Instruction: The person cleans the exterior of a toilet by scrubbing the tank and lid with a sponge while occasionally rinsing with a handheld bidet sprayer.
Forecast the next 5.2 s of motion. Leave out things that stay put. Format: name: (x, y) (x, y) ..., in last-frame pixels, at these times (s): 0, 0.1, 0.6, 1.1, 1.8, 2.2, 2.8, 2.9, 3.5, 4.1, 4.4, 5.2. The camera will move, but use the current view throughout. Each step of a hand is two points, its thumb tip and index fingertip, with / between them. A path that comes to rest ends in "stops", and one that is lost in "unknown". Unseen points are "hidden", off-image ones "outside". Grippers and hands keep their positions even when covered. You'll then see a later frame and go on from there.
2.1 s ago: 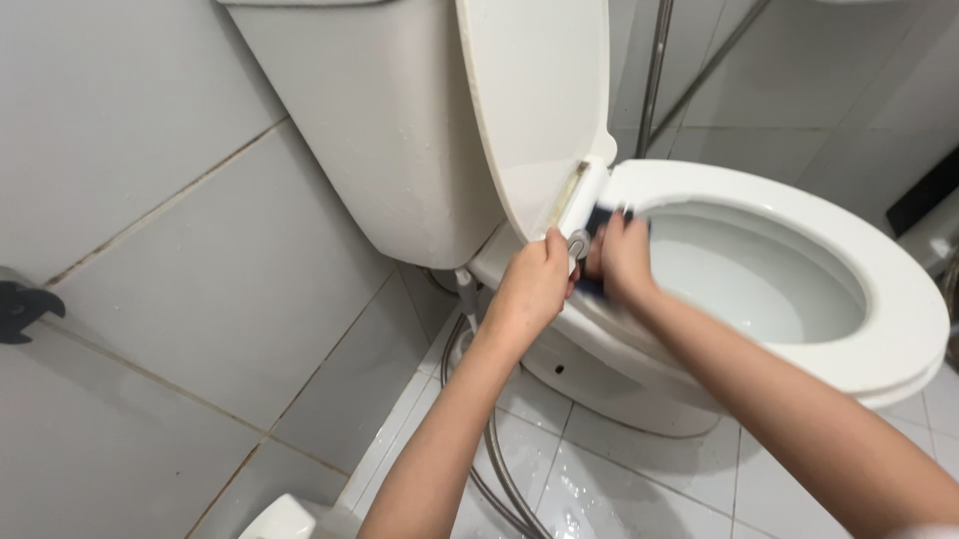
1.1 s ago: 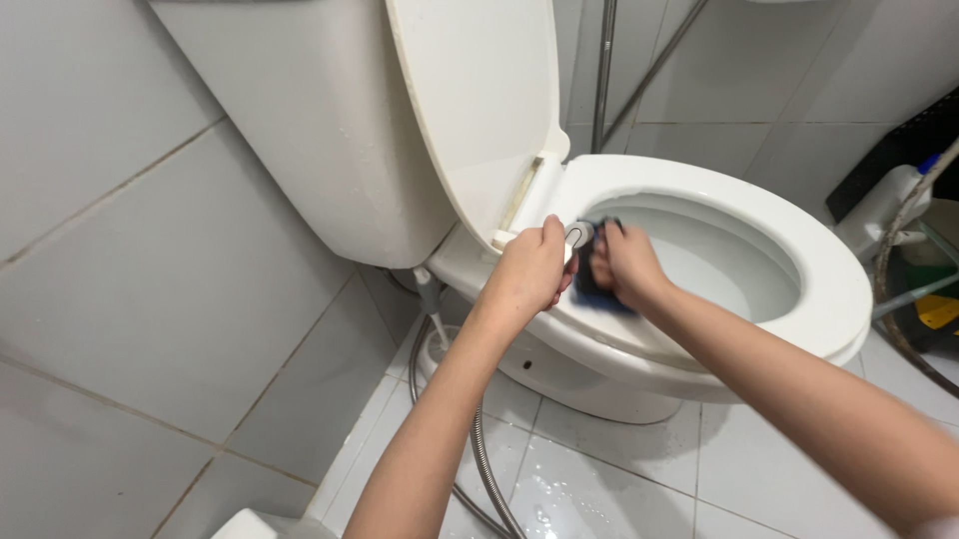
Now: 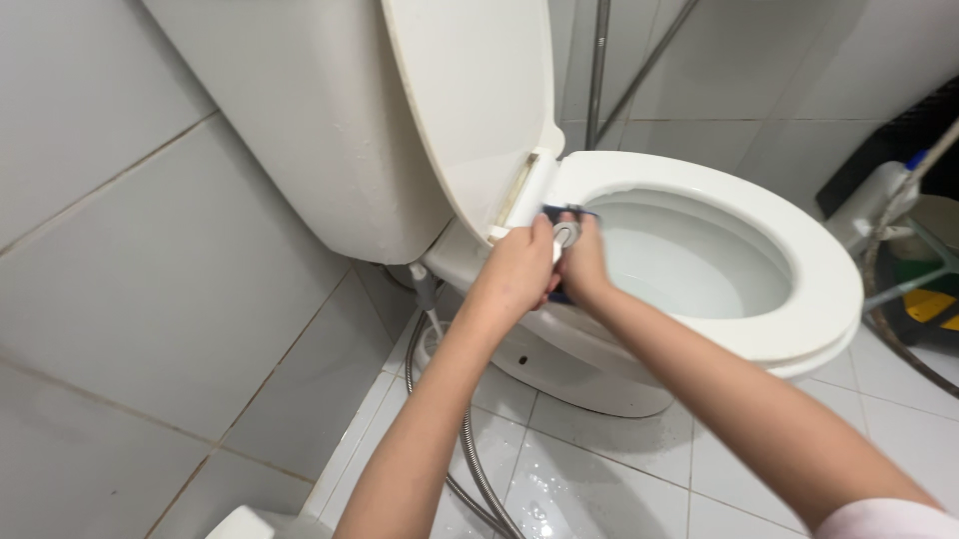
metal handheld bidet sprayer: (565, 235) (566, 232) (655, 267) (759, 309) (759, 289) (767, 283) (776, 276) (761, 271) (641, 200) (591, 203) (560, 190) (555, 194)
blue scrub pad with black handle: (569, 247) (565, 235) (652, 332) (779, 342) (847, 295) (818, 233) (831, 257) (818, 241) (592, 173) (666, 167) (586, 198) (573, 178)
left hand: (544, 212)/(557, 273) (543, 210)/(556, 272) (633, 240)/(634, 307) (738, 266)/(727, 339) (734, 256)/(741, 321) (741, 250)/(749, 317) (750, 250)/(755, 315) (738, 248)/(749, 311) (610, 183)/(644, 238) (563, 182)/(597, 240) (531, 171)/(569, 230) (526, 179)/(562, 236)
right hand: (565, 217)/(558, 242) (557, 221)/(554, 237) (650, 271)/(641, 296) (781, 292)/(768, 292) (858, 261)/(843, 262) (827, 192)/(810, 204) (836, 224)/(828, 226) (827, 202)/(815, 215) (608, 139)/(609, 152) (673, 129)/(667, 146) (592, 160)/(589, 174) (582, 142)/(580, 161)

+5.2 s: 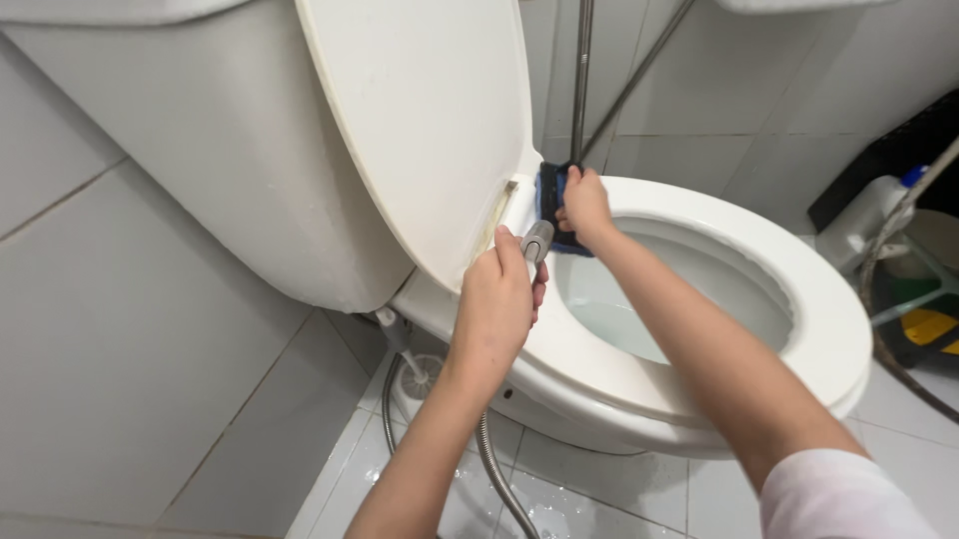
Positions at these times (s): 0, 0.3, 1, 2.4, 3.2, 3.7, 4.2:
metal handheld bidet sprayer: (536, 244) (537, 253) (504, 273) (520, 285) (521, 286) (536, 280) (498, 279)
blue scrub pad with black handle: (562, 208) (565, 298) (551, 339) (531, 361) (663, 383) (580, 344) (550, 358)
left hand: (504, 228)/(545, 289) (502, 229)/(541, 296) (462, 249)/(504, 318) (482, 260)/(515, 333) (487, 260)/(516, 334) (503, 258)/(533, 328) (461, 257)/(498, 324)
right hand: (570, 170)/(569, 190) (561, 248)/(558, 265) (529, 290)/(534, 304) (463, 367)/(463, 365) (634, 340)/(624, 340) (510, 351)/(530, 363) (504, 329)/(516, 339)

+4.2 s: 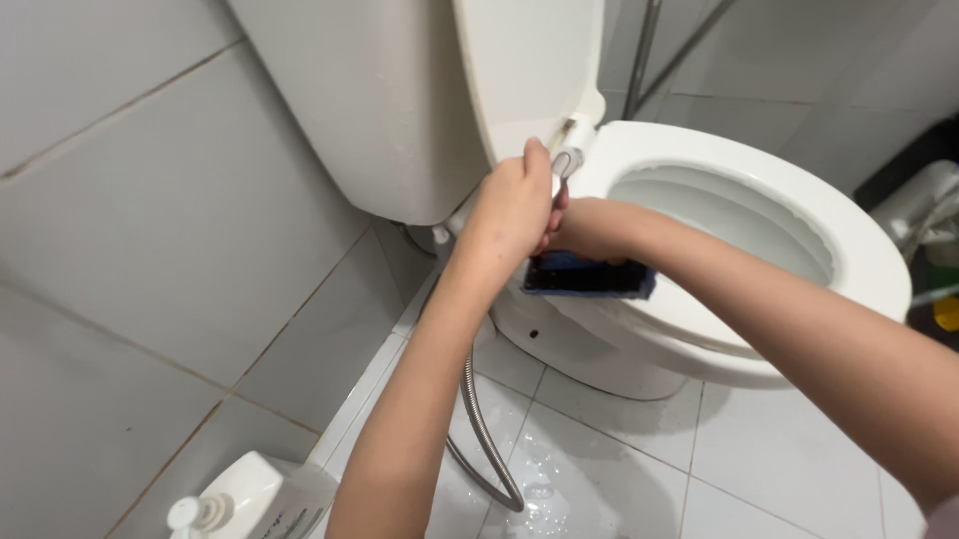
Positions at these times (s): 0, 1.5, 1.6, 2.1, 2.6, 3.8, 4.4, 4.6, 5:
metal handheld bidet sprayer: (565, 163) (593, 175) (595, 174) (629, 192) (624, 183) (765, 280) (797, 148) (790, 133) (730, 37)
blue scrub pad with black handle: (590, 273) (616, 267) (620, 223) (667, 279) (796, 336) (869, 302) outside (958, 220) outside
white oval toilet seat: (722, 240) (722, 240) (722, 240) (722, 240) (722, 240) (708, 225) (794, 142) (790, 131) outside
left hand: (533, 138)/(559, 209) (568, 147)/(584, 215) (571, 150)/(586, 216) (604, 164)/(614, 230) (613, 140)/(618, 225) (770, 338)/(743, 312) (838, 168)/(776, 217) (837, 148)/(775, 194) (844, 30)/(704, 115)
right hand: (548, 242)/(558, 254) (614, 216)/(613, 237) (616, 169)/(616, 198) (670, 233)/(660, 246) (806, 293)/(796, 286) (881, 254)/(857, 267) outside outside outside

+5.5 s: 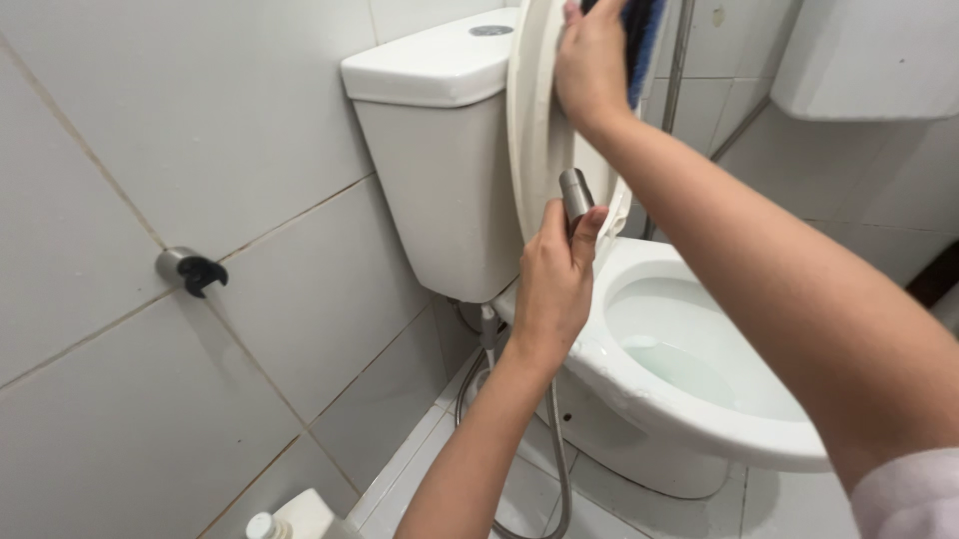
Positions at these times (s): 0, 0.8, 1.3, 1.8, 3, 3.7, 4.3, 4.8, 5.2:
metal handheld bidet sprayer: (577, 201) (583, 229) (567, 211) (578, 211) (567, 221) (564, 257) (586, 282) (595, 285) (615, 298)
blue scrub pad with black handle: (638, 37) (588, 165) (564, 80) (569, 98) (597, 34) (568, 201) (569, 240) (571, 242) (568, 196)
white oval toilet seat: (587, 105) (563, 126) stops
left hand: (601, 209)/(584, 242) (620, 257)/(577, 251) (587, 216)/(572, 249) (599, 214)/(583, 246) (585, 225)/(576, 252) (574, 274)/(576, 282) (604, 295)/(587, 306) (610, 301)/(595, 313) (634, 312)/(614, 324)
right hand: (577, 8)/outside (626, 147)/(604, 151) (609, 25)/(593, 35) (617, 47)/(596, 61) outside (590, 199)/(580, 184) (587, 242)/(583, 223) (590, 226)/(576, 219) (593, 187)/(580, 168)

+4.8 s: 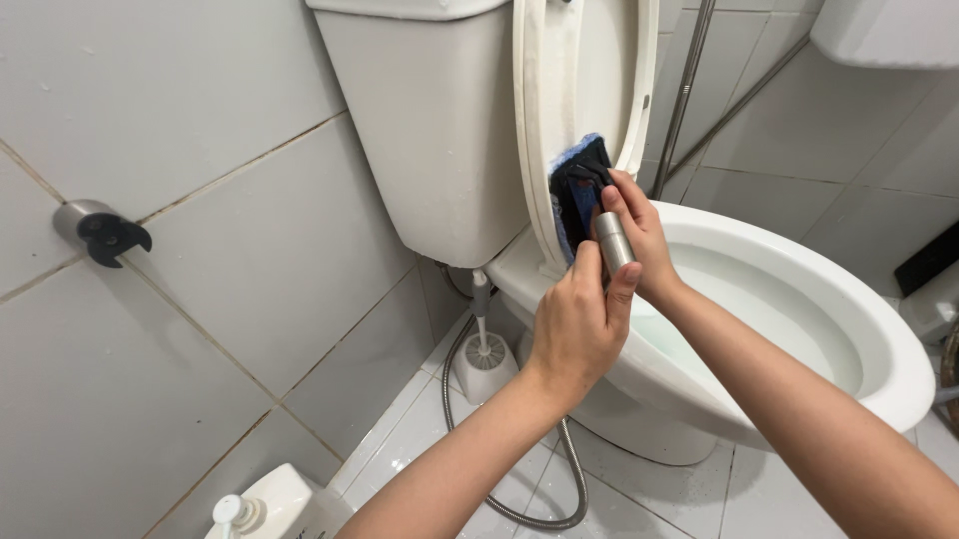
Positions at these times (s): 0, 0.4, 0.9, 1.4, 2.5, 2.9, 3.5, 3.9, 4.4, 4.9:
metal handheld bidet sprayer: (614, 247) (636, 263) (650, 276) (652, 303) (647, 312) (643, 308) (655, 301) (657, 293) (664, 283) (660, 237)
blue scrub pad with black handle: (581, 195) (582, 139) (579, 177) (595, 229) (604, 244) (619, 257) (618, 249) (624, 255) (640, 235) (633, 219)
left hand: (636, 268)/(609, 280) (662, 281)/(631, 292) (675, 299)/(639, 309) (678, 322)/(642, 331) (673, 322)/(636, 333) (670, 315)/(631, 328) (682, 311)/(641, 324) (685, 302)/(644, 320) (695, 291)/(655, 314) (688, 247)/(652, 262)
right hand: (605, 177)/(588, 168) (614, 127)/(597, 104) (614, 170)/(590, 154) (616, 238)/(600, 237) (621, 250)/(609, 244) (632, 259)/(621, 249) (622, 258)/(614, 248) (628, 242)/(619, 243) (637, 204)/(627, 212) (659, 203)/(648, 202)

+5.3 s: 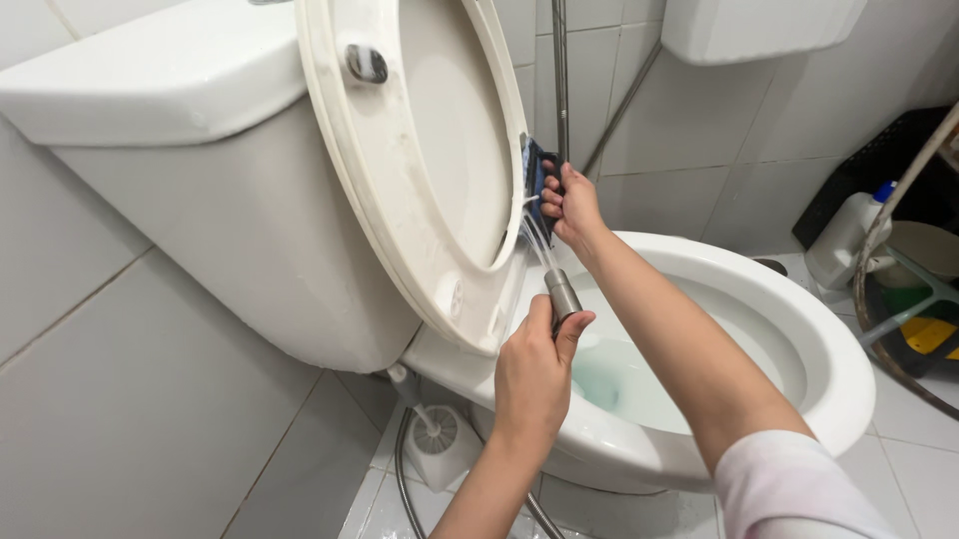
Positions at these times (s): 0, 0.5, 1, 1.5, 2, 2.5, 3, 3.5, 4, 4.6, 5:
metal handheld bidet sprayer: (562, 299) (572, 278) (564, 276) (579, 250) (582, 240) (582, 242) (527, 190) (527, 211) (520, 237) (492, 297) (512, 370)
blue scrub pad with black handle: (539, 192) (534, 234) (538, 209) (538, 139) (531, 67) outside outside outside outside (489, 256) (582, 347)
left hand: (590, 307)/(559, 326) (595, 294)/(572, 309) (584, 285)/(566, 312) (606, 262)/(579, 289) (614, 245)/(582, 277) (617, 260)/(582, 244) (578, 218)/(535, 190) (585, 246)/(543, 229) (579, 271)/(533, 246) (512, 335)/(511, 323) (510, 391)/(521, 402)
right hand: (567, 166)/(549, 167) (557, 202)/(533, 216) (562, 164)/(544, 172) (552, 88)/(544, 114) (533, 16)/(526, 44) outside outside outside outside (506, 217)/(488, 229) (591, 299)/(590, 308)

